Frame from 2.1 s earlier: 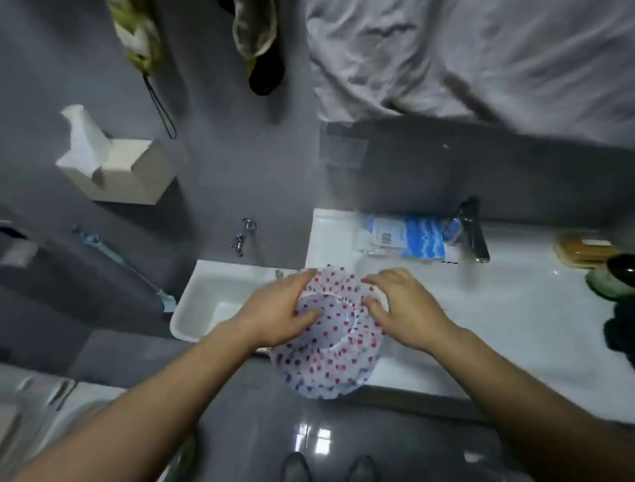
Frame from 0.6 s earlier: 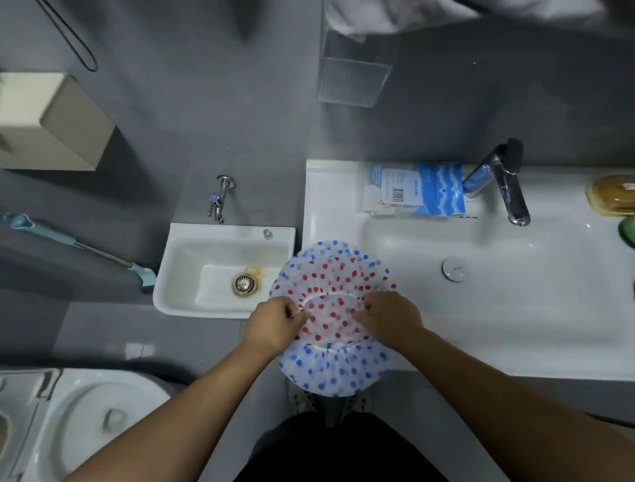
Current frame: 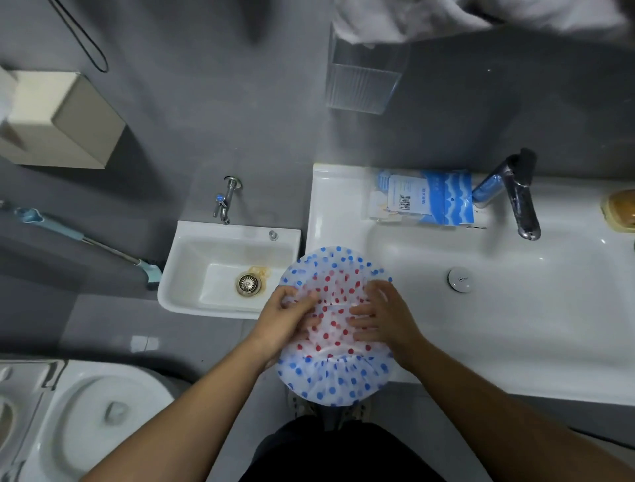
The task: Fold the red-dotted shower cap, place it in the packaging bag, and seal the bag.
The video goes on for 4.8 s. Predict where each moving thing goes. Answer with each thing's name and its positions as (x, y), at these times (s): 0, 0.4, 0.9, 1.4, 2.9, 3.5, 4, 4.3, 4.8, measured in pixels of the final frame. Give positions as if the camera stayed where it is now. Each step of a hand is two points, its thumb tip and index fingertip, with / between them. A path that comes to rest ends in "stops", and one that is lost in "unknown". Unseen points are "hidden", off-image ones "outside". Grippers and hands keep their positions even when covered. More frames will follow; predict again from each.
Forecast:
red-dotted shower cap: (334, 313) (335, 335) (323, 335) (347, 330) (325, 339) (336, 339) (394, 263) (435, 235) (459, 181)
blue and clear packaging bag: (424, 198) (424, 198) (424, 198) (424, 198) (424, 198) (424, 198) (424, 198) (424, 198) (411, 183)
left hand: (318, 296)/(308, 298) (306, 332)/(295, 328) (300, 328)/(285, 319) (336, 319)/(347, 326) (306, 304)/(308, 321) (326, 323)/(331, 310) (352, 228)/(363, 224) (383, 219)/(376, 199) (386, 174)/(398, 169)
right hand: (364, 285)/(365, 283) (367, 316)/(382, 338) (324, 306)/(319, 332) (343, 292)/(316, 324) (354, 297)/(336, 318) (338, 342)/(328, 336) (404, 276)/(388, 261) (447, 244)/(435, 232) (471, 198)/(462, 179)

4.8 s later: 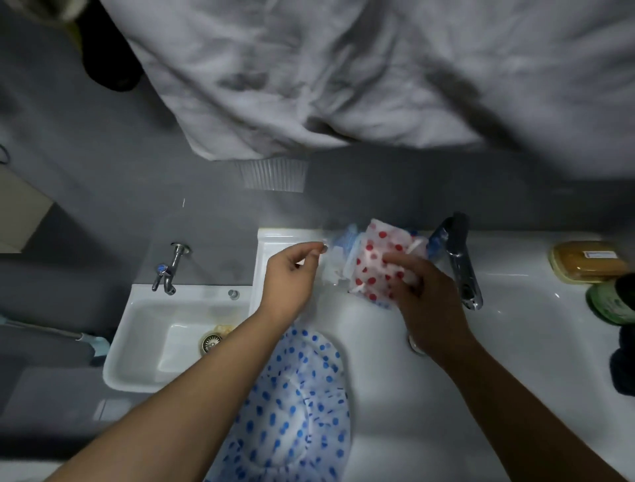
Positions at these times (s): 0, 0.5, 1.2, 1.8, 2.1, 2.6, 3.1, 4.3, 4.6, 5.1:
red-dotted shower cap: (382, 262) (336, 214) (277, 276) (273, 326) (257, 330) (266, 348) (268, 340) (253, 337) (251, 332) (261, 352)
blue and clear packaging bag: (349, 252) (288, 373) (244, 402) (265, 381) (273, 401) (268, 432) (273, 438) (275, 437) (280, 441) (286, 451)
left hand: (313, 252)/(325, 247) (302, 282)/(309, 268) (247, 339)/(255, 341) (270, 406)/(277, 358) (283, 399)/(282, 359) (280, 404)/(281, 360) (275, 390)/(281, 362) (259, 355)/(272, 347) (258, 360)/(267, 327) (263, 360)/(265, 319)
right hand: (396, 279)/(384, 260) (354, 225)/(333, 186) (290, 303)/(267, 264) (289, 348)/(259, 342) (284, 353)/(252, 354) (278, 423)/(260, 370) (269, 422)/(256, 372) (257, 383)/(248, 366) (259, 378)/(241, 341) (258, 349)/(274, 337)

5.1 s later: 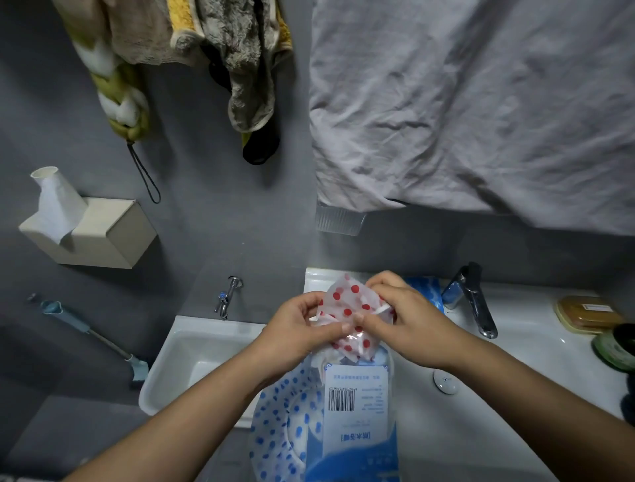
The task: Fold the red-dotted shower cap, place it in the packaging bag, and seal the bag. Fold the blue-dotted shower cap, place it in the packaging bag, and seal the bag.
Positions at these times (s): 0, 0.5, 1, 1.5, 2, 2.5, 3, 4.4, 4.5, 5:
red-dotted shower cap: (353, 318) (354, 349) (343, 357) (346, 351) (348, 359) (342, 362) (340, 357) (322, 288) stops
blue and clear packaging bag: (353, 414) (347, 408) (335, 382) (337, 377) (347, 393) (344, 393) (342, 377) (335, 289) stops
left hand: (351, 328)/(346, 307) (351, 336)/(346, 297) (352, 335)/(342, 288) (338, 320)/(337, 306) (326, 299)/(331, 312) (315, 300)/(330, 309) (332, 320)/(317, 304) (303, 289)/(284, 295) (297, 292)/(283, 294) outside/(303, 436)
right hand: (354, 312)/(359, 312) (347, 328)/(331, 312) (348, 347)/(345, 347) (356, 328)/(351, 317) (377, 304)/(376, 292) (369, 310)/(369, 316) (350, 316)/(351, 313) (325, 314)/(326, 298) (330, 318)/(331, 307) (342, 427)/(337, 422)

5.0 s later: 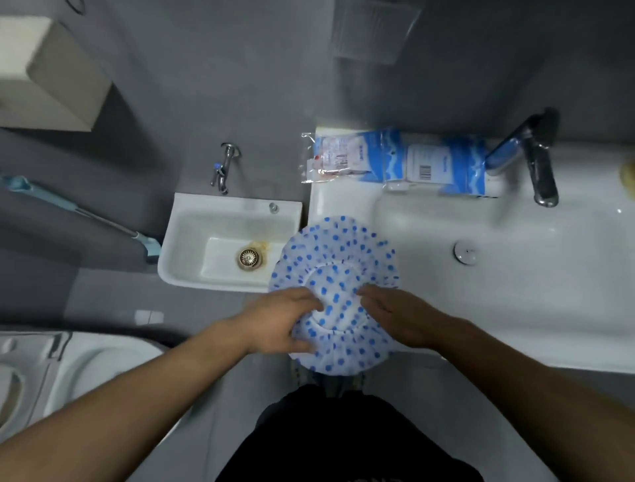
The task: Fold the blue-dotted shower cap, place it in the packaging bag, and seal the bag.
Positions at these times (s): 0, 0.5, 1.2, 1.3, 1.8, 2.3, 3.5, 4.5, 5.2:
blue-dotted shower cap: (334, 295) (335, 296) (337, 296) (337, 296) (339, 296) (340, 311) (347, 312) (338, 313) (337, 307)
left hand: (315, 346)/(321, 307) (310, 328)/(315, 319) (304, 303)/(295, 292) (308, 301)/(298, 265) (325, 292)/(301, 265) (316, 313)/(303, 306) (322, 299)/(338, 303) (318, 289)/(337, 292) (320, 276)/(333, 289)
right hand: (363, 300)/(357, 294) (364, 300)/(356, 294) (367, 302)/(378, 306) (365, 299)/(366, 281) (359, 265)/(366, 273) (377, 305)/(380, 301) (342, 280)/(336, 308) (365, 269)/(346, 303) (349, 307)/(344, 310)

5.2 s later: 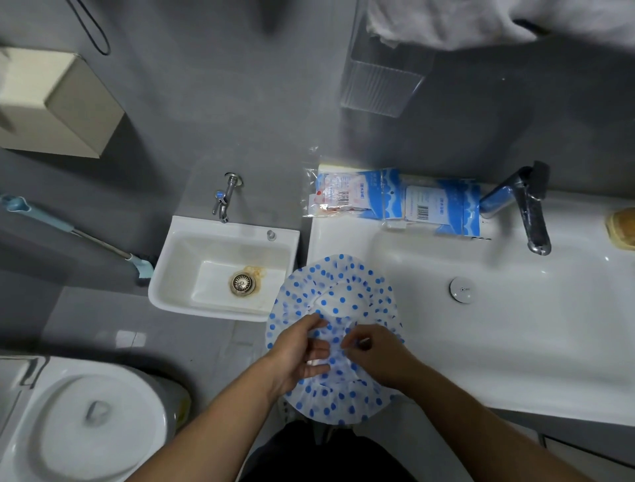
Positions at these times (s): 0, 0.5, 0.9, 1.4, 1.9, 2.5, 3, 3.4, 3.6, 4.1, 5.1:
blue-dotted shower cap: (334, 346) (362, 314) (471, 231) (474, 224) (481, 220) (498, 218) (483, 233) (469, 179) (423, 207) (407, 203) (411, 230)
blue and clear packaging bag: (437, 207) (437, 207) (437, 207) (437, 207) (433, 209) (450, 290) (396, 272) (397, 253) (380, 271) (359, 275) (380, 273)
left hand: (319, 313)/(331, 327) (333, 274)/(345, 278) (410, 228)/(420, 224) (407, 219)/(420, 214) (434, 250)/(450, 253) (423, 217)/(425, 198) (392, 211)/(397, 206) (418, 256)/(432, 224) (418, 260)/(414, 236) (409, 226)/(400, 224) (420, 220)/(414, 203)
right hand: (347, 347)/(342, 351) (369, 306)/(353, 298) (482, 240)/(467, 226) (489, 232)/(471, 221) (492, 223)/(476, 213) (491, 229)/(493, 220) (494, 243)/(474, 227) (459, 218)/(465, 158) (432, 235)/(412, 194) (402, 231)/(389, 199) (425, 214)/(415, 208)

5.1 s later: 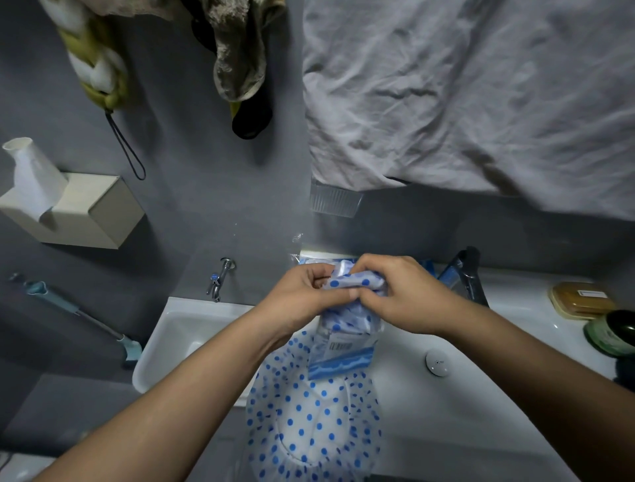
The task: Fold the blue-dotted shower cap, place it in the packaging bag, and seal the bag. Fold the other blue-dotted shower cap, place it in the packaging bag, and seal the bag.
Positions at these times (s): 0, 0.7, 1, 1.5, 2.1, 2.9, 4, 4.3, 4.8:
blue-dotted shower cap: (351, 301) (343, 312) (341, 320) (340, 347) (337, 335) (333, 350) (315, 259) stops
blue and clear packaging bag: (343, 341) (340, 347) (340, 364) (331, 370) (344, 358) (335, 379) (325, 259) (326, 261) (325, 266)
left hand: (357, 293)/(356, 281) (340, 283)/(344, 281) (333, 281)/(338, 276) (351, 321)/(342, 275) (321, 293)/(311, 270) (313, 294)/(322, 289) (296, 270)/(295, 267) (290, 265)/(283, 269) (281, 431)/(287, 415)
right hand: (360, 289)/(352, 285) (343, 301)/(340, 294) (344, 325)/(337, 298) (350, 324)/(349, 314) (358, 285)/(359, 296) (376, 289)/(362, 300) (313, 285)/(315, 266) (314, 284)/(317, 267) (334, 426)/(325, 409)

